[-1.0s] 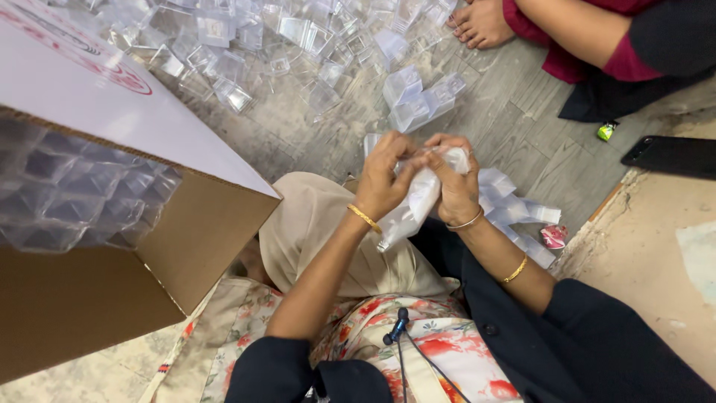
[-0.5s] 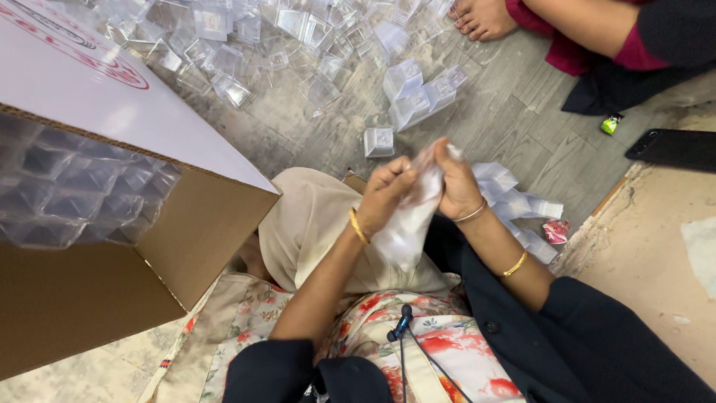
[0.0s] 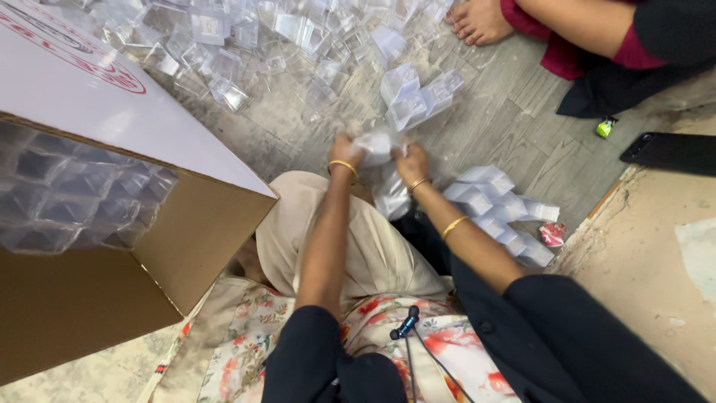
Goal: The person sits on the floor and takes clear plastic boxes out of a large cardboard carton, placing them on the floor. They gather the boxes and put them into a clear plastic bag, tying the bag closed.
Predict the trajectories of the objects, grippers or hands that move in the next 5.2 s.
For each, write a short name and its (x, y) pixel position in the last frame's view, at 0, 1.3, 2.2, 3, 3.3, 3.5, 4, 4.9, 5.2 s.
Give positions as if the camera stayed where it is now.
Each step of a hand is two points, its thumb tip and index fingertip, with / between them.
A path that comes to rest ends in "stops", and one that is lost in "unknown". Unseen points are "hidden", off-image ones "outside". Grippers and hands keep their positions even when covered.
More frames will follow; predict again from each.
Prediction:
bunch of clear plastic bags: (394, 193) (533, 168) (439, 210) (435, 205) (423, 212) (438, 203) (403, 190) (402, 163) (408, 167)
stack of clear plastic boxes: hidden hidden (379, 148) (379, 148) (379, 148) (379, 148) (378, 152) (126, 228) outside
clear plastic bag: hidden hidden hidden hidden hidden (394, 213) (375, 153) (152, 207) outside
left hand: (358, 134)/(351, 127) (437, 200)/(445, 166) (449, 166)/(442, 155) (445, 173)/(435, 162) (416, 177)/(407, 173) (378, 155)/(371, 147) (362, 152)/(362, 127) (232, 243)/(221, 215) outside
right hand: (394, 141)/(396, 137) (605, 121)/(607, 118) (461, 145)/(450, 159) (456, 148)/(459, 150) (455, 143)/(447, 160) (432, 157)/(436, 162) (399, 145)/(401, 143) (396, 118)/(400, 124) (404, 128)/(407, 133)

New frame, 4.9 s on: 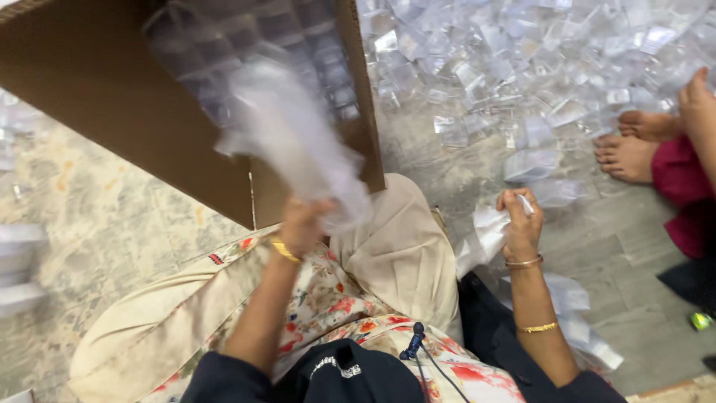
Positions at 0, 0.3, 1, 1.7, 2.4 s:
bunch of clear plastic bags: (488, 233) (488, 240) (580, 272) (587, 268) (526, 290)
stack of clear plastic boxes: (296, 140) (206, 75) hidden hidden hidden
clear plastic bag: (296, 140) (206, 75) hidden hidden hidden
stack of clear plastic boxes: hidden hidden hidden (505, 269) (502, 215)
left hand: (328, 202)/(332, 178) (178, 52)/(188, 49) (498, 176)/(511, 164) (499, 224)/(523, 218) (558, 278)/(554, 268)
right hand: (506, 194)/(507, 201) (505, 206)/(505, 212) (649, 261)/(659, 260) (619, 260)/(637, 266) (574, 249)/(557, 248)

